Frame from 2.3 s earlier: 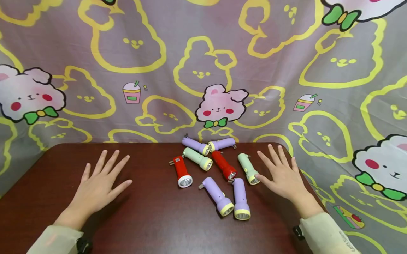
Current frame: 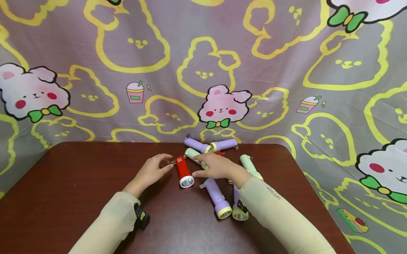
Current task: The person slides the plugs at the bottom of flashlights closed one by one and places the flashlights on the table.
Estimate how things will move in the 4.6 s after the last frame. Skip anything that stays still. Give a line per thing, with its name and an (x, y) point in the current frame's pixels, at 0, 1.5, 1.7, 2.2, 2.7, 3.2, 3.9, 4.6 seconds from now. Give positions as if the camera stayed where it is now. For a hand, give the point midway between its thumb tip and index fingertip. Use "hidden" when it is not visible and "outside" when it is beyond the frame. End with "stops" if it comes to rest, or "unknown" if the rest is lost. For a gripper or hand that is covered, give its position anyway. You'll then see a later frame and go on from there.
red flashlight with white rim: (184, 171) (184, 172) (184, 172) (185, 169) (185, 163) (187, 162) (194, 164) (198, 167)
left hand: (172, 162) (177, 160) (177, 160) (178, 157) (179, 150) (182, 147) (192, 147) (196, 150)
right hand: (192, 167) (182, 177) (183, 177) (185, 177) (186, 172) (187, 172) (194, 175) (202, 166)

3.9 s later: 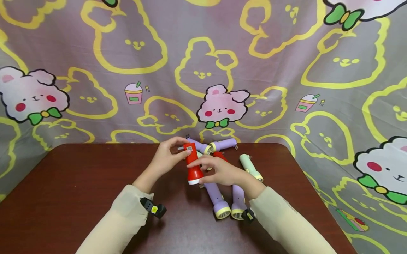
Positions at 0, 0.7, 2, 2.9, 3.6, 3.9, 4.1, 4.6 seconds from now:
red flashlight with white rim: (193, 164) (196, 167) (196, 178) (197, 178) (195, 178) (194, 179) stops
left hand: (190, 148) (194, 150) (195, 160) (195, 161) (191, 161) stops
right hand: (192, 175) (201, 166) (196, 171) (197, 170) (193, 170) (192, 171) (191, 172) (191, 174)

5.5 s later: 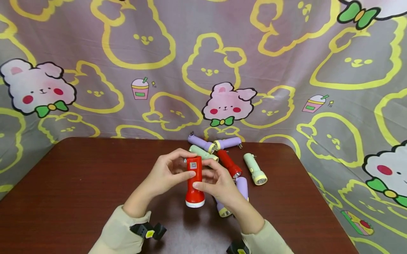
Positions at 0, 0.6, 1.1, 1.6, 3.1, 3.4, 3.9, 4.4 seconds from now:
red flashlight with white rim: (195, 182) (194, 183) (196, 180) (195, 179) (169, 179) (157, 179) (142, 179) (134, 182)
left hand: (196, 165) (196, 167) (197, 164) (195, 162) (166, 163) (155, 163) (142, 162) (133, 165)
right hand: (194, 174) (193, 176) (194, 173) (194, 170) (171, 175) (161, 177) (147, 179) (138, 182)

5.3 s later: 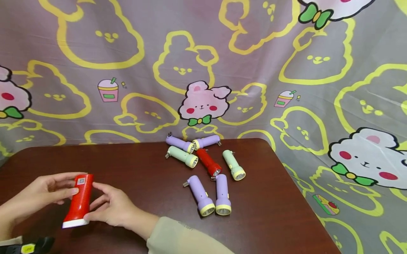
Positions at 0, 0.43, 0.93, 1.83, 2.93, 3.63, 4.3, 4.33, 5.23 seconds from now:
red flashlight with white rim: (80, 201) (84, 206) (87, 206) (89, 208) stops
right hand: (86, 201) (90, 205) (94, 205) (95, 208) (113, 201) (128, 197) (166, 180) (167, 179) (195, 180)

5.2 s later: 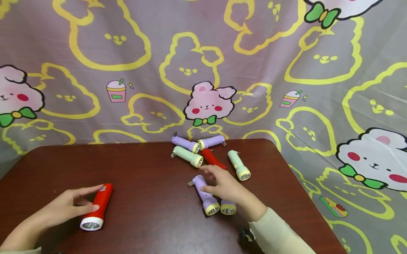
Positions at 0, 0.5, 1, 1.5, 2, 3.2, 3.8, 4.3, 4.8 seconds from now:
purple flashlight with yellow rim: (205, 195) (206, 195) (204, 195) (204, 195) (207, 192) (204, 181) (205, 182) (206, 182) (198, 183)
right hand: (200, 179) (200, 185) (199, 188) (200, 187) (201, 185) (201, 177) (202, 175) (201, 177) (194, 179)

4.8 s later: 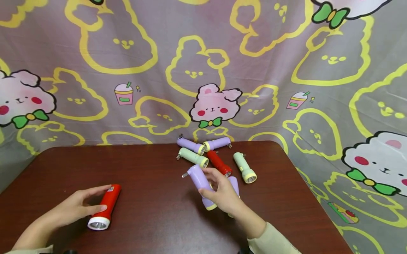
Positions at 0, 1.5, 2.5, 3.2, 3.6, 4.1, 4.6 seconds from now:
purple flashlight with yellow rim: (202, 187) (192, 194) (191, 197) (189, 199) stops
left hand: (108, 197) (107, 196) (110, 183) (147, 178) (166, 177) (177, 177) (179, 178)
right hand: (199, 181) (190, 185) (188, 189) (186, 190) stops

